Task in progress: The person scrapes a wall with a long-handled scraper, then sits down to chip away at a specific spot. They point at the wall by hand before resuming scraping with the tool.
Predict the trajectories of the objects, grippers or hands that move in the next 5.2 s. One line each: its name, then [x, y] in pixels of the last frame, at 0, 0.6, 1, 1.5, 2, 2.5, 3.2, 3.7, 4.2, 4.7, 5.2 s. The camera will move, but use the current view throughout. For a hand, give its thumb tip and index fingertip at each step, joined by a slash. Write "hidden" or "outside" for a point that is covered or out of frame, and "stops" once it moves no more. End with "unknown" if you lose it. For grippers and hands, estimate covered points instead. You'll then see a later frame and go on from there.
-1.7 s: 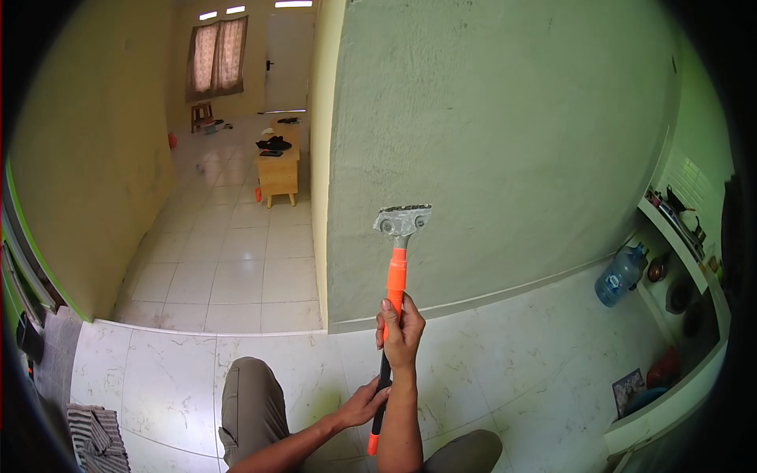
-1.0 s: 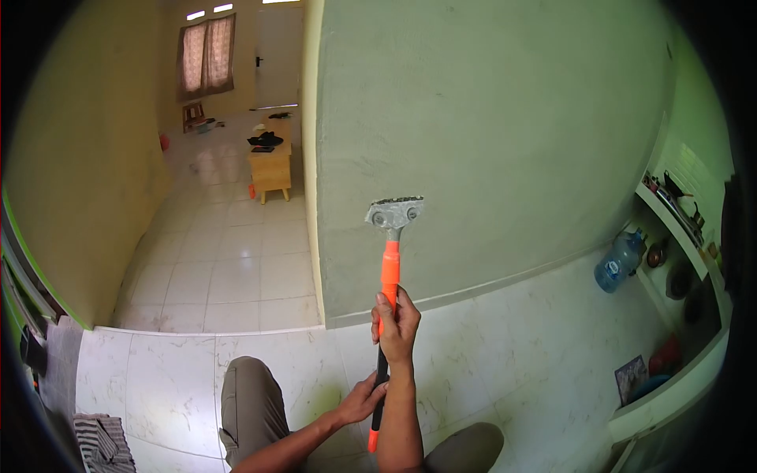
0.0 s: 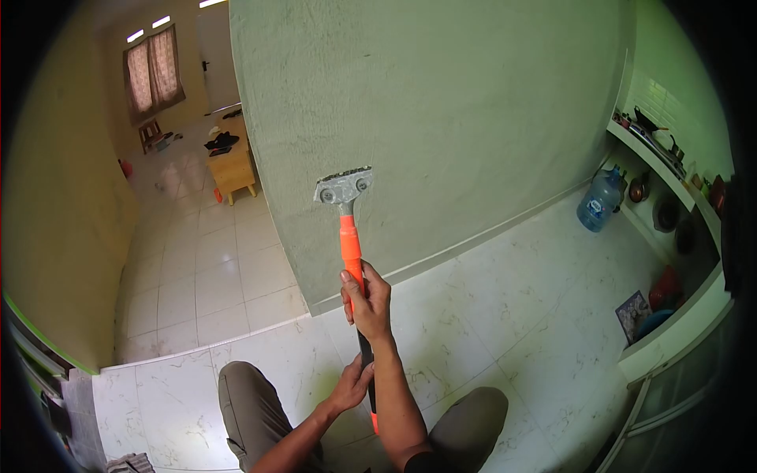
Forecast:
long-handled orange and black scraper: [360, 311] [399, 296] [389, 293] [399, 288] [402, 284] [401, 286] [397, 287] [400, 291] [380, 293] [383, 286] [383, 283]
left hand: [374, 363]/[378, 351] [376, 379]/[370, 355] [363, 382]/[359, 360] [376, 382]/[369, 363] [371, 384]/[374, 387] [374, 383]/[369, 374] [372, 382]/[364, 362] [376, 385]/[367, 364] [352, 382]/[345, 365] [361, 382]/[354, 363] [358, 376]/[351, 358]
right hand: [345, 273]/[342, 267] [422, 229]/[421, 221] [412, 227]/[408, 223] [416, 227]/[412, 223] [417, 225]/[417, 219] [415, 228]/[421, 221] [413, 226]/[417, 219] [416, 226]/[413, 223] [400, 229]/[407, 219] [402, 225]/[404, 214] [401, 223]/[402, 213]

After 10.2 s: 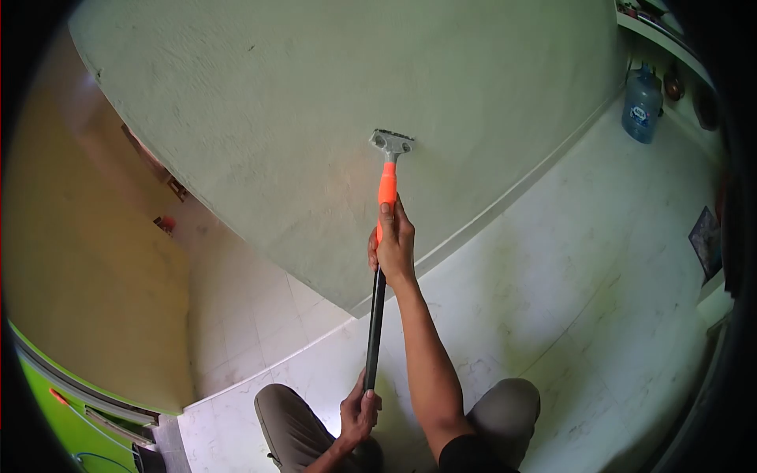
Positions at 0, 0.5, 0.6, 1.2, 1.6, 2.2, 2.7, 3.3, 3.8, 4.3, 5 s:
long-handled orange and black scraper: [380, 284] [381, 281] [380, 279] [460, 309] [460, 312] [455, 303] [458, 315] stops
left hand: [371, 392]/[367, 370] [369, 394]/[364, 371] [370, 390]/[364, 368] [432, 420]/[423, 394] [443, 425]/[431, 400] [446, 424]/[435, 400] [442, 425]/[446, 433] [442, 425]/[445, 433] [446, 425]/[449, 431] [447, 426]/[441, 416] [448, 424]/[436, 405]
right hand: [386, 204]/[386, 190] [392, 194]/[388, 185] [399, 193]/[389, 187] [488, 226]/[465, 220] [480, 227]/[455, 223] unknown

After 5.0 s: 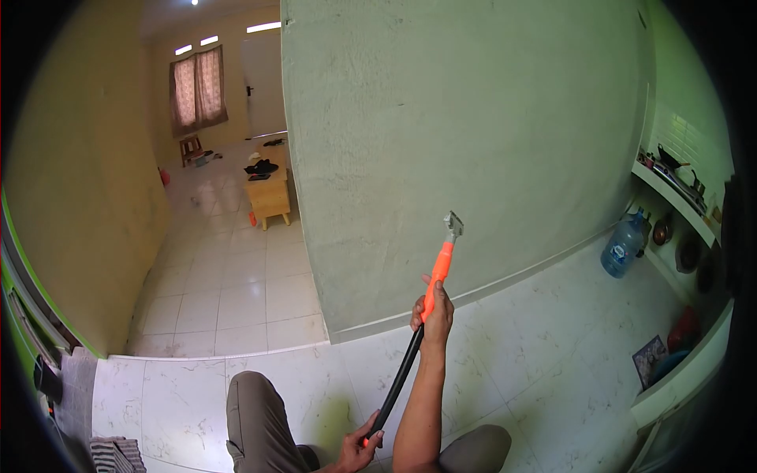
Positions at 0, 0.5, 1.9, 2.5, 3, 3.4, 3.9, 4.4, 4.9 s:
left hand: [380, 433]/[374, 415] [381, 433]/[377, 416] [393, 431]/[389, 412] [391, 429]/[388, 411] [381, 426]/[382, 412] [349, 305]/[342, 313] [346, 244]/[335, 250] [348, 244]/[337, 248] [372, 298]/[366, 288]

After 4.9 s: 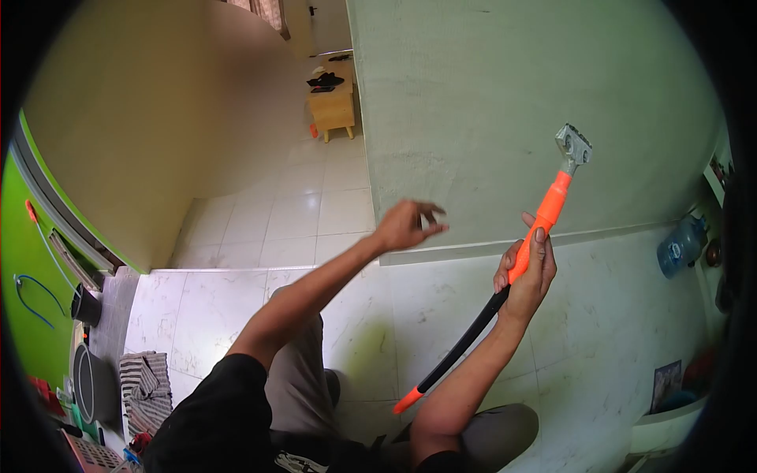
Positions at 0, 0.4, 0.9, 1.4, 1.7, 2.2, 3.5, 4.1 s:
long-handled orange and black scraper: [503, 293] [503, 297] [505, 293] [505, 291] [506, 291] [503, 288] [415, 284] [339, 288]
left hand: [446, 230]/[438, 216] [406, 327]/[416, 300] [428, 328]/[438, 297] [430, 329]/[440, 298] [426, 275]/[433, 223] [395, 233]/[420, 194] [317, 390]/[321, 344] [254, 390]/[255, 352]
right hand: [547, 228]/[524, 217] [540, 228]/[518, 218] [535, 227]/[514, 218] [532, 224]/[512, 218] [534, 223]/[513, 217] [533, 222]/[513, 216] [482, 227]/[457, 223] [397, 237]/[376, 238]

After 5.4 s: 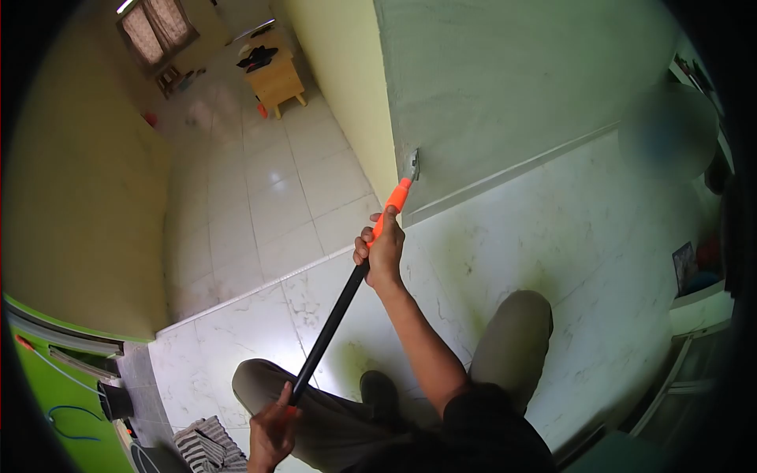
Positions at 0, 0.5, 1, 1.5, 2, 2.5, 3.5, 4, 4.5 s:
long-handled orange and black scraper: [354, 281] [349, 298] [359, 287] [369, 284] [375, 287] [368, 289] [351, 282] stops
left hand: [300, 414]/[291, 383] [301, 422]/[291, 394] [305, 412]/[296, 384] [312, 408]/[307, 381] [325, 405]/[320, 377] [318, 404]/[313, 379] [299, 419]/[294, 424] [303, 417]/[291, 399] [297, 414]/[285, 395]
right hand: [399, 204]/[376, 217] [390, 220]/[371, 233] [397, 214]/[378, 229] [404, 217]/[386, 232] [408, 221]/[391, 235] [402, 226]/[383, 240] [383, 206]/[363, 226] stops

